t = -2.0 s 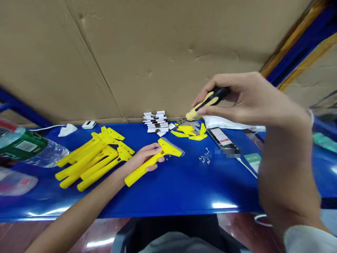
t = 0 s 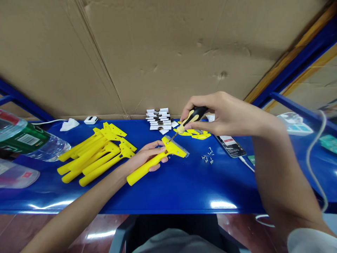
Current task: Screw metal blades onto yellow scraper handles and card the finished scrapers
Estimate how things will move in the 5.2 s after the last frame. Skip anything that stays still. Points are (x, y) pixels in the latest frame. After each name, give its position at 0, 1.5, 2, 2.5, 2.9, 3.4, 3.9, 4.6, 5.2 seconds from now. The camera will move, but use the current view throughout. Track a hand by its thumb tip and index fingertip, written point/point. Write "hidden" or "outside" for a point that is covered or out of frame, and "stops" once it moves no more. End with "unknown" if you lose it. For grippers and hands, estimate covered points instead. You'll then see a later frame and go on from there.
black and yellow screwdriver: (188, 122) (178, 125) (175, 124) (179, 126) (177, 120) (174, 122) stops
left hand: (167, 148)/(166, 147) (165, 145)/(163, 142) (164, 143)/(161, 141) (163, 142)/(160, 140) (163, 142)/(159, 139) (162, 142)/(159, 139) (161, 140)/(157, 138) (162, 140)/(159, 138) (162, 143)/(158, 141)
right hand: (185, 129)/(182, 122) (178, 131)/(173, 128) (173, 132)/(172, 125) (181, 135)/(172, 131) (176, 128)/(174, 120) (173, 130)/(172, 123) (171, 132)/(166, 121) (169, 133)/(163, 120) (168, 133)/(165, 119)

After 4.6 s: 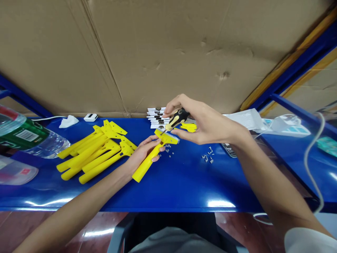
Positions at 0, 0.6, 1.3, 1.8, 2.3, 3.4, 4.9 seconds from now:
yellow scraper with fitted blade: (152, 156) (152, 158) (153, 157) (153, 160) (153, 158) (151, 155) (147, 150)
left hand: (163, 139)/(160, 137) (163, 142)/(160, 139) (163, 141)/(159, 139) (166, 144)/(162, 141) (164, 142)/(160, 139) (162, 139)/(157, 137) (157, 136)/(147, 132)
right hand: (173, 131)/(166, 118) (171, 131)/(168, 117) (169, 133)/(165, 119) (169, 131)/(164, 116) (169, 131)/(165, 116) (176, 126)/(169, 120) (166, 124)/(173, 117)

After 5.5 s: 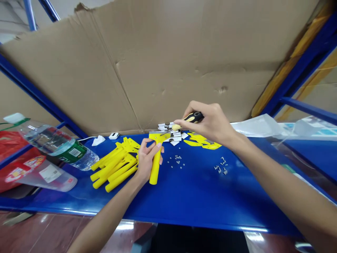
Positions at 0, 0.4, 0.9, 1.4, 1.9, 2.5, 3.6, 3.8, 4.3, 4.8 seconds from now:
black and yellow screwdriver: (184, 122) (184, 122) (182, 123) (179, 127) (180, 128) (199, 108) (174, 118) (184, 133) (207, 173) (206, 160)
yellow scraper with fitted blade: (157, 156) (152, 155) (152, 155) (151, 156) (152, 156) (147, 150) (145, 148) (148, 150) (165, 161) (163, 164)
black and white packaging card: hidden hidden hidden hidden hidden hidden (163, 123) (168, 131) (184, 151) (181, 147)
left hand: (162, 143)/(152, 142) (154, 141)/(148, 140) (155, 141)/(148, 140) (155, 141)/(147, 140) (157, 143)/(148, 141) (149, 141)/(140, 136) (146, 135)/(143, 136) (150, 137)/(152, 136) (170, 148)/(170, 146) (169, 145)/(170, 142)
right hand: (175, 123)/(187, 122) (176, 124)/(186, 123) (175, 126)/(184, 124) (175, 130)/(180, 127) (172, 130)/(183, 130) (198, 111)/(201, 118) (171, 120)/(170, 122) (176, 129)/(181, 135) (197, 158)/(192, 156) (193, 156)/(196, 145)

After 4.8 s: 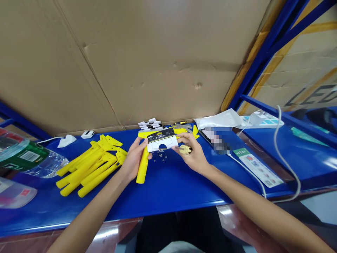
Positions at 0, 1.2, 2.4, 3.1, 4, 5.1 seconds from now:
black and yellow screwdriver: (185, 150) (182, 165) (195, 141) (191, 137) (186, 138) (215, 142)
yellow scraper with fitted blade: (144, 158) (147, 146) (172, 161) (154, 161) (160, 167) (200, 181)
black and white packaging card: (162, 140) (157, 155) (167, 139) (160, 139) (167, 146) (207, 156)
left hand: (150, 139)/(151, 136) (141, 136)/(136, 123) (167, 151)/(168, 143) (160, 145)/(159, 143) (163, 151)/(170, 160) (215, 186)/(204, 168)
right hand: (173, 147)/(176, 137) (171, 162)/(165, 161) (178, 144)/(183, 147) (177, 140)/(174, 135) (173, 145)/(180, 149) (208, 152)/(206, 148)

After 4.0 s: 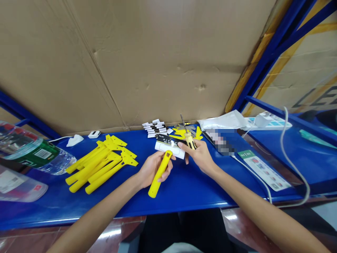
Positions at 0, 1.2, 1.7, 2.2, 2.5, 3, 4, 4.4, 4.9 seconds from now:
black and yellow screwdriver: (189, 138) (218, 143) (230, 145) (233, 149) (234, 152) (213, 151) (225, 151) (214, 149) (210, 147)
yellow scraper with fitted blade: (163, 167) (207, 187) (237, 182) (237, 188) (237, 191) (212, 184) (219, 187) (218, 188) (214, 188)
black and white packaging card: (171, 146) (210, 157) (231, 156) (232, 161) (233, 163) (210, 160) (218, 168) stops
left hand: (167, 151)/(173, 160) (218, 187)/(207, 169) (217, 191)/(219, 180) (210, 164)/(212, 153) (210, 164)/(214, 155) (195, 159)/(194, 148) (201, 173)/(207, 176) (202, 173)/(207, 175) (203, 171)/(206, 171)
right hand: (177, 145)/(183, 149) (211, 153)/(210, 149) (228, 152)/(229, 150) unknown

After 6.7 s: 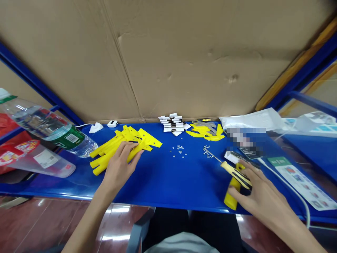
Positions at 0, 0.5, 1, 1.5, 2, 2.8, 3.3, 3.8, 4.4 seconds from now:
black and yellow screwdriver: (233, 173) (245, 142) (211, 121) (224, 99) (183, 120) (213, 110) (213, 121) (206, 130) (210, 97)
yellow scraper with fitted blade: (235, 184) (245, 186) stops
yellow scraper handle: (135, 151) (167, 145) (171, 154) (171, 156) (169, 159) (165, 160) stops
metal scraper blade: hidden hidden hidden (212, 109) (180, 137) (173, 137) stops
yellow blade clamp plate: (214, 138) (214, 138) (214, 138) (214, 138) (214, 138) (214, 138) (214, 138) (216, 138) (207, 112)
left hand: (142, 151)/(139, 146) (174, 133)/(173, 132) (179, 142)/(177, 144) (179, 143)/(179, 142) (180, 143)/(183, 142) (175, 138)/(175, 145) stops
right hand: (229, 184)/(233, 173) (237, 144)/(241, 149) (213, 133)/(214, 127) (211, 111)/(220, 109) (179, 134)/(183, 132) (204, 122)/(218, 119) (214, 137)/(220, 128) (212, 144)/(213, 134) (202, 109)/(207, 109)

